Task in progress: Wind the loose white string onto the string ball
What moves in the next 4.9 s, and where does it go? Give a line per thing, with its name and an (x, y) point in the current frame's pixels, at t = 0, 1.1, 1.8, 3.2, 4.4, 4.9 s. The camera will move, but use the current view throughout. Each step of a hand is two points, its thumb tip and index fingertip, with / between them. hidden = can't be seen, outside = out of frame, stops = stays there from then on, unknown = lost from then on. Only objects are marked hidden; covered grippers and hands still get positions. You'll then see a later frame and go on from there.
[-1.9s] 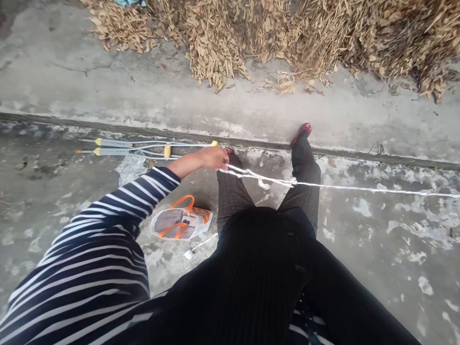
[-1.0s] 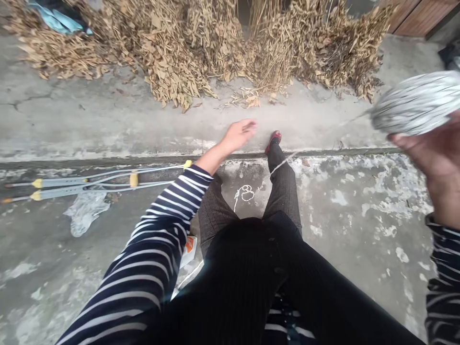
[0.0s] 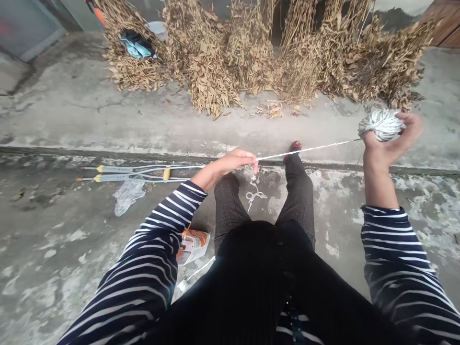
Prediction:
white string ball: (382, 126) hidden (297, 139) (282, 154) (339, 126) hidden
loose white string: (256, 175) (269, 183) (256, 185) (259, 190) (257, 186) (266, 181)
left hand: (259, 163)/(255, 171) (290, 154)/(289, 159) (283, 156)/(284, 145) (267, 168)/(264, 175) (268, 177)/(266, 182) (266, 182)/(264, 183)

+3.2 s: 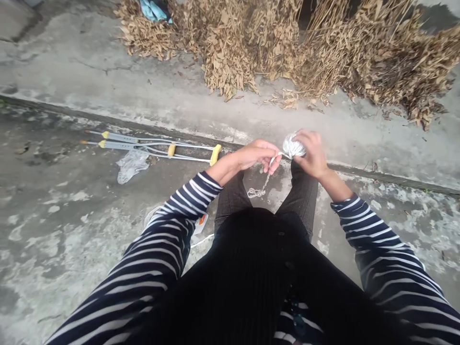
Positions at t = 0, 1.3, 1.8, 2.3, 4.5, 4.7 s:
white string ball: (295, 146) (371, 121) hidden hidden hidden (391, 101)
loose white string: (267, 178) (265, 174) (272, 172) hidden (277, 152) (274, 169)
left hand: (280, 157)/(275, 164) (274, 168)/(272, 173) (272, 173)/(270, 174) (265, 163)/(268, 158) (260, 163)/(261, 160) (274, 149)/(276, 139)
right hand: (295, 157)/(291, 143) (373, 137)/(370, 109) unknown

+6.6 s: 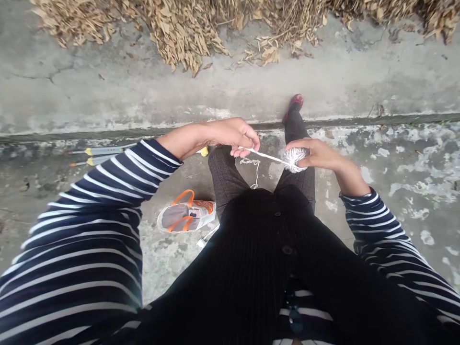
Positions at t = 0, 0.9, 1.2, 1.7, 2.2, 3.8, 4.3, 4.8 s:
white string ball: (295, 159) (338, 109) (349, 99) (317, 120) (290, 168) (331, 125) hidden hidden
loose white string: (256, 161) (278, 167) (280, 168) (271, 156) (269, 152) (250, 166) (249, 128) hidden
left hand: (251, 147)/(254, 144) (280, 172)/(273, 176) (282, 172)/(274, 178) (270, 157)/(265, 166) (275, 138)/(272, 148) (285, 148)/(282, 153) (248, 140)/(243, 142) (273, 109)/(274, 98)
right hand: (298, 163)/(284, 152) (328, 120)/(348, 93) (341, 106)/(366, 85) (309, 135)/(315, 113) (299, 177)/(283, 156) (347, 127)/(332, 106) unknown

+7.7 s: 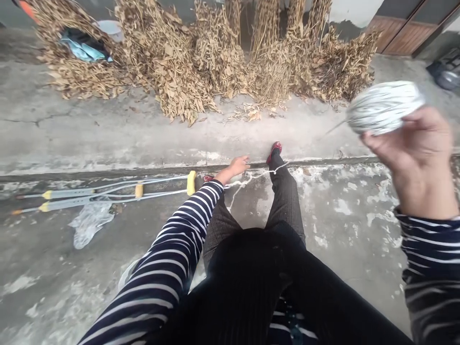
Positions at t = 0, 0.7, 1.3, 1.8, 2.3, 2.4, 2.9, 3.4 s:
white string ball: (385, 108) (294, 148) (352, 114) (316, 131) (290, 140) (284, 148) (269, 186) (274, 189)
loose white string: (249, 179) (252, 203) (245, 192) (250, 190) (266, 179) (262, 186) (242, 205) (245, 203)
left hand: (251, 167)/(251, 160) (272, 163)/(272, 169) (249, 181)/(251, 186) (261, 164)/(259, 152) (270, 181)/(268, 188) (267, 181)/(265, 189) (258, 179)/(255, 184) (257, 179)/(258, 176)
right hand: (376, 119)/(377, 96) (305, 152)/(296, 136) (365, 122)/(371, 116) (321, 143)/(322, 114) (283, 151)/(287, 133) (280, 156)/(282, 140) (277, 192)/(261, 178) (283, 193)/(268, 177)

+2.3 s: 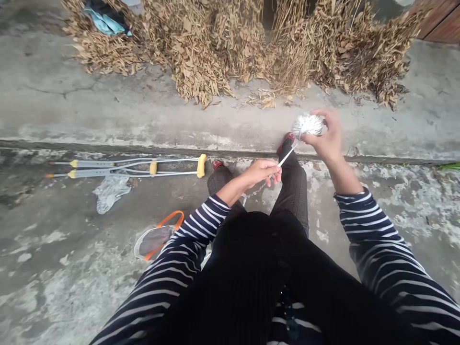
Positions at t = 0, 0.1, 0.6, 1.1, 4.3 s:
white string ball: (308, 127) (301, 135) (280, 174) (286, 177) (309, 147)
loose white string: (279, 166) (273, 172) (252, 189) (255, 188) (266, 187)
left hand: (283, 167)/(280, 175) (280, 167)/(277, 175) (270, 166)/(267, 169) (269, 165)/(270, 163) (264, 142)/(265, 130)
right hand: (300, 138)/(307, 119) (296, 144)/(300, 126) (288, 180)/(273, 164) (295, 181)/(281, 164) (323, 152)/(304, 128)

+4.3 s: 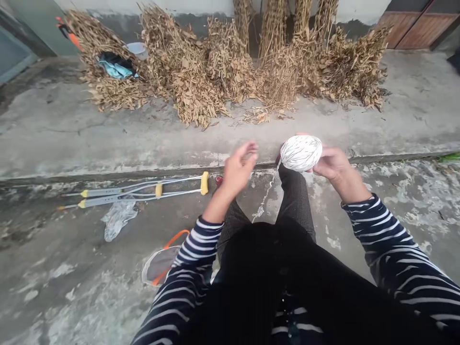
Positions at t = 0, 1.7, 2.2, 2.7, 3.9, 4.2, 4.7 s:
white string ball: (300, 152) hidden (438, 54) (338, 107) (295, 126) (310, 116) hidden
loose white string: (266, 195) (247, 55) (243, 143) (250, 177) (249, 180) (243, 182) (238, 173)
left hand: (259, 153)/(259, 143) outside (250, 82)/(252, 93) unknown

